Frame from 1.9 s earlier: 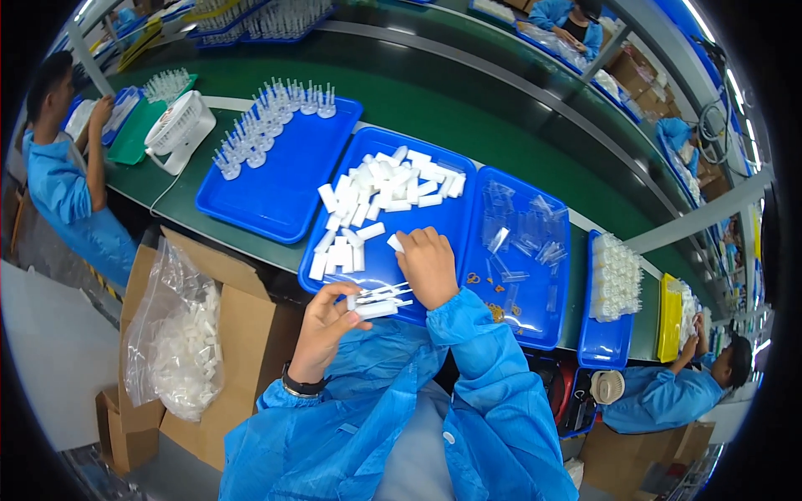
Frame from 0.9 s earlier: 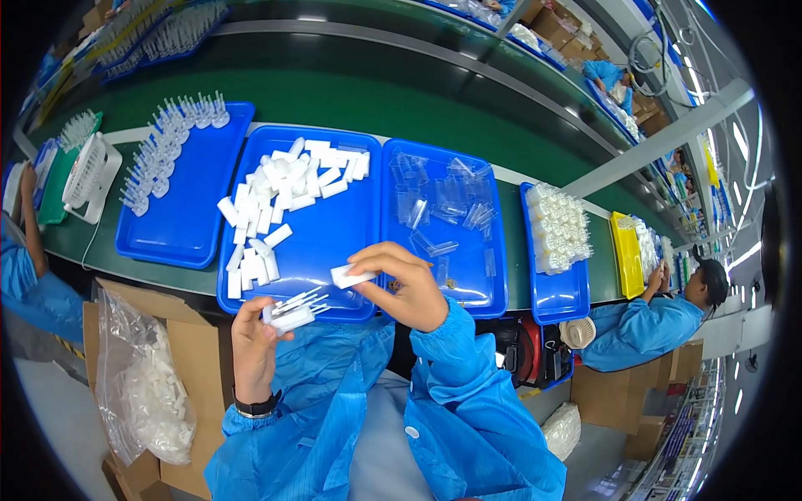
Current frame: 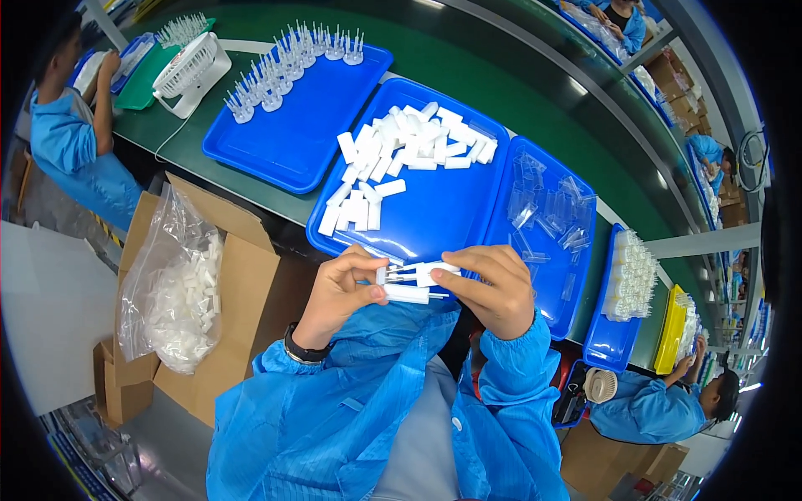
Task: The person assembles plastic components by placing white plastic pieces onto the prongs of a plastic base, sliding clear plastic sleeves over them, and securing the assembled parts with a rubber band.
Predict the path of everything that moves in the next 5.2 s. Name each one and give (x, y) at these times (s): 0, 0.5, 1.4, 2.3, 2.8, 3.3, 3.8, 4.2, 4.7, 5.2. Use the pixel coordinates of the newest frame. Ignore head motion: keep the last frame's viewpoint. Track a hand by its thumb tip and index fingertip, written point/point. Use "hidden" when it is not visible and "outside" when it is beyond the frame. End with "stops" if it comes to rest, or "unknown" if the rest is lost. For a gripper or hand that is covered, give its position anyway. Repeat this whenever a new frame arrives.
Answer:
pronged plastic base: (392, 278) (394, 303) (371, 270) (371, 264) (376, 269) (381, 275) (386, 286) (388, 291) (384, 281) (381, 287)
white plastic piece: (436, 273) (400, 296) hidden hidden hidden hidden hidden hidden hidden hidden
white plastic piece: hidden hidden (379, 193) (423, 246) (424, 256) (418, 264) (403, 277) (402, 284) (395, 274) hidden
left hand: (383, 289)/(386, 260) (390, 315)/(397, 285) (362, 275)/(368, 249) (368, 281)/(366, 246) (372, 285)/(373, 252) (376, 291)/(377, 255) (384, 301)/(388, 267) (386, 306)/(391, 268) (379, 293)/(382, 256) (372, 291)/(374, 271)
right hand: (453, 289)/(439, 272) (424, 312)/(415, 296) (389, 204)/(388, 191) (447, 259)/(438, 244) (448, 269)/(436, 253) (436, 277)/(426, 260) (421, 288)/(413, 271) (423, 300)/(414, 282) (417, 282)/(408, 266) (386, 220)/(401, 207)

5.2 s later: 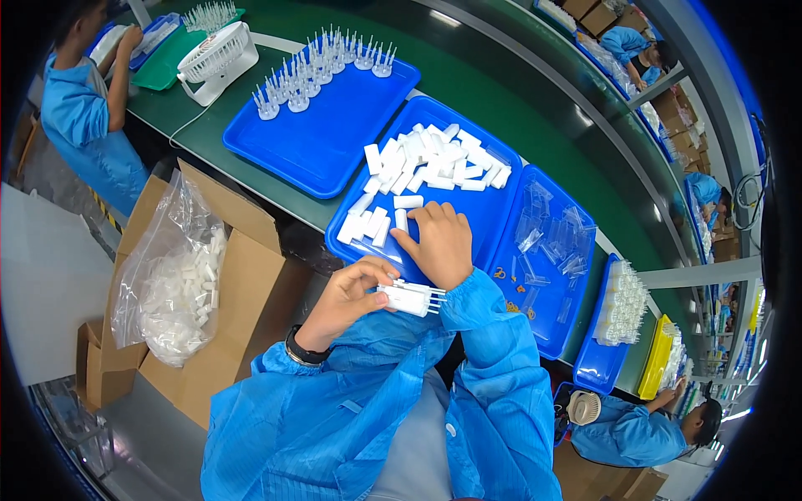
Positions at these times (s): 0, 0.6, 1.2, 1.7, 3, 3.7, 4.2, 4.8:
pronged plastic base: (396, 297) (385, 275) (390, 280) (395, 287) (404, 299) (395, 280) (401, 290) (418, 310)
white plastic piece: (401, 222) (443, 253) (441, 276) (441, 279) hidden hidden hidden hidden
white plastic piece: (409, 202) (409, 202) (409, 202) (409, 202) (410, 210) (463, 267) (466, 270) (433, 296)
left hand: (387, 299)/(390, 280) (379, 287)/(378, 254) (386, 294)/(384, 263) (392, 301)/(394, 270) (395, 305)/(404, 278) (386, 292)/(390, 260) (390, 303)/(395, 268) (404, 322)/(416, 289)
right hand: (401, 232)/(416, 221) (457, 265)/(455, 252) (458, 288)/(450, 272) (460, 296)/(446, 276) (417, 216)/(420, 205) (474, 278)/(478, 266) (480, 287)/(477, 271) (448, 313)/(440, 288)

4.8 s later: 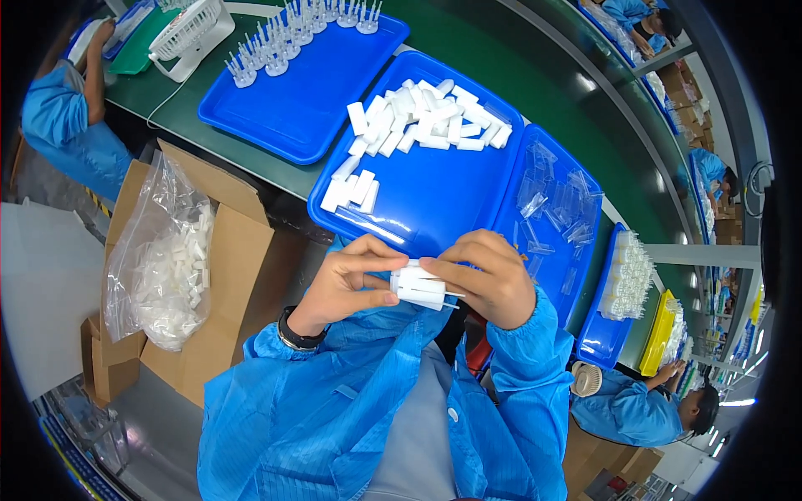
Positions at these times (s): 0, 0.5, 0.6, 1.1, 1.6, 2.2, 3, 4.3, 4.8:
pronged plastic base: (409, 283) (390, 263) (396, 266) (407, 271) (406, 276) (396, 279) (393, 283) (392, 281) (394, 276)
clear plastic sleeve: hidden hidden (539, 245) (488, 268) (462, 269) (432, 277) (431, 285) (408, 266) hidden
left hand: (394, 297)/(405, 260) (375, 277)/(381, 248) (379, 279)/(387, 250) (396, 284)/(400, 240) (394, 290)/(407, 251) (403, 292)/(410, 262) (402, 289)/(407, 271) (358, 255)/(388, 244) (389, 283)/(396, 249)
right hand: (442, 287)/(432, 260) (534, 240)/(542, 228) (532, 240)/(540, 231) (486, 285)/(497, 261) (467, 285)/(472, 262) (428, 294)/(445, 246) (434, 304)/(447, 284) (425, 286)/(425, 261) (531, 249)/(532, 232)

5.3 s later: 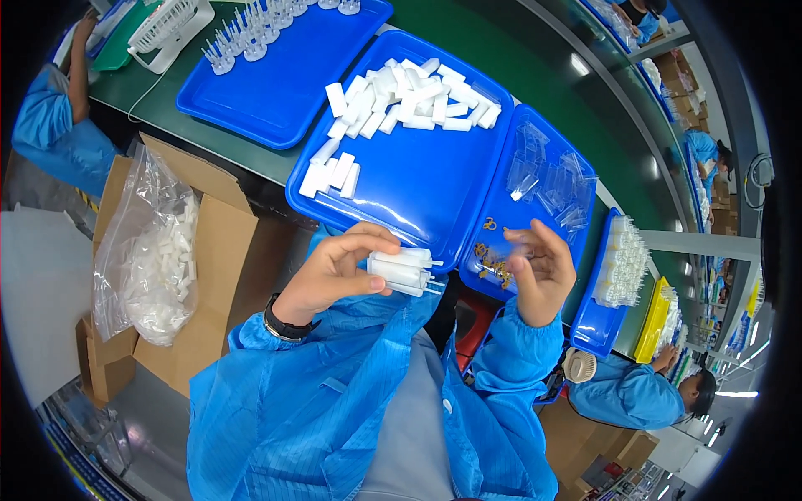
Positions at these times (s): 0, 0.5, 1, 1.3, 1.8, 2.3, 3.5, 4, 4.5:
pronged plastic base: (391, 268) (392, 274) (392, 273) (392, 275) (395, 275) (393, 275) (391, 286) (390, 279) (398, 275)
clear plastic sleeve: (510, 249) (452, 269) (448, 274) (439, 270) (440, 272) (442, 278) (402, 273) hidden hidden
left hand: (386, 284)/(400, 250) (387, 273)/(390, 263) (387, 274)/(394, 252) (392, 285)/(397, 257) (402, 292)/(408, 268) (400, 287)/(408, 263) (362, 264)/(395, 252) (373, 270)/(389, 257) (394, 287)/(403, 249)
right hand: (505, 254)/(527, 222) (450, 289)/(465, 283) (447, 291)/(466, 268) (435, 288)/(451, 253) (447, 290)/(457, 263) (445, 294)/(458, 269) (420, 294)/(423, 270) (514, 250)/(521, 232) (519, 258)/(528, 243)

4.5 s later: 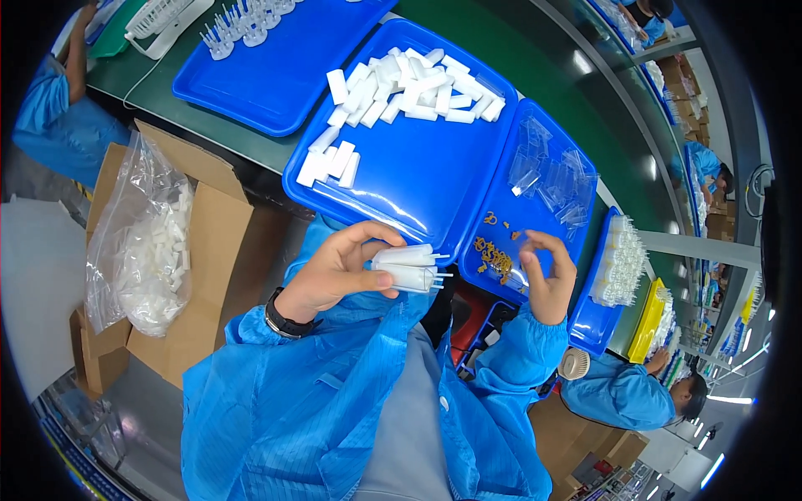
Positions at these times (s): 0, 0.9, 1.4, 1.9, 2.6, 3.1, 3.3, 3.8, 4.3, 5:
pronged plastic base: (396, 268) (398, 270) (394, 269) (392, 274) (383, 262) (383, 277) (389, 275) (384, 278) (385, 285) (398, 274)
clear plastic sleeve: (528, 247) (440, 264) (439, 270) (431, 277) (426, 269) (401, 268) (409, 266) (396, 265) (394, 272) hidden
left hand: (392, 280)/(402, 242) (401, 284)/(411, 252) (400, 285)/(406, 258) (401, 285)/(409, 262) (383, 268)/(394, 241) (353, 246)/(384, 248) (365, 240)/(400, 248) (358, 248)/(396, 245) (366, 264)/(398, 255) (382, 283)/(405, 262)
right hand: (518, 253)/(528, 238) (430, 283)/(445, 233) (449, 282)/(453, 262) (452, 295)/(455, 279) (447, 287)/(447, 268) (428, 296)/(429, 271) (432, 295)/(434, 264) (422, 286)/(419, 266) (419, 291)/(415, 268) (524, 188)/(535, 171)

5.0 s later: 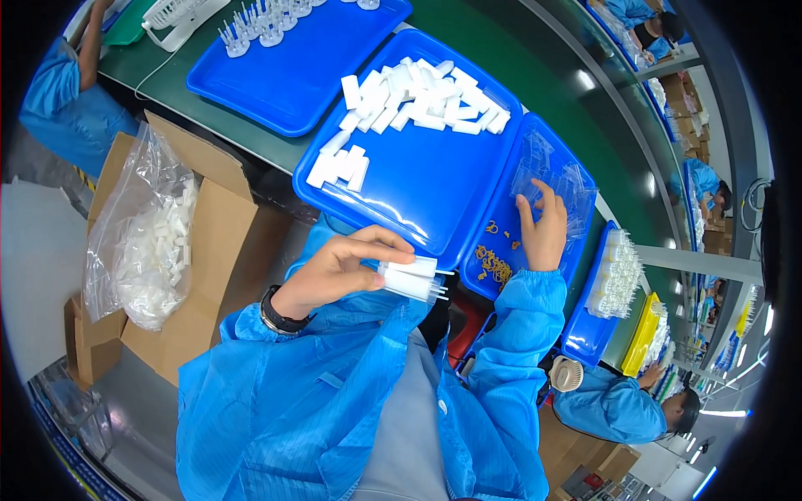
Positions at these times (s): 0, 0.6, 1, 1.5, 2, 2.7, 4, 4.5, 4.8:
pronged plastic base: (402, 276) (408, 268) (407, 262) (406, 265) (415, 265) (398, 273) stops
clear plastic sleeve: hidden (532, 197) (449, 264) (442, 249) (445, 252) hidden hidden hidden hidden
clear plastic sleeve: hidden hidden hidden hidden hidden (531, 195) (438, 274) (432, 273) (441, 276)
left hand: (387, 284)/(410, 264) (391, 285)/(410, 247) (396, 282)/(407, 247) (394, 281)/(405, 251) (414, 285)/(417, 257) (405, 290)/(420, 249) (403, 289)/(413, 263) stops
right hand: (524, 199)/(536, 183) (532, 203)/(537, 192) (443, 280)/(448, 249) (436, 258)/(442, 240) (446, 262)/(455, 245) (524, 203)/(541, 178) (436, 287)/(469, 226) (430, 281)/(438, 261) (454, 288)/(459, 268)

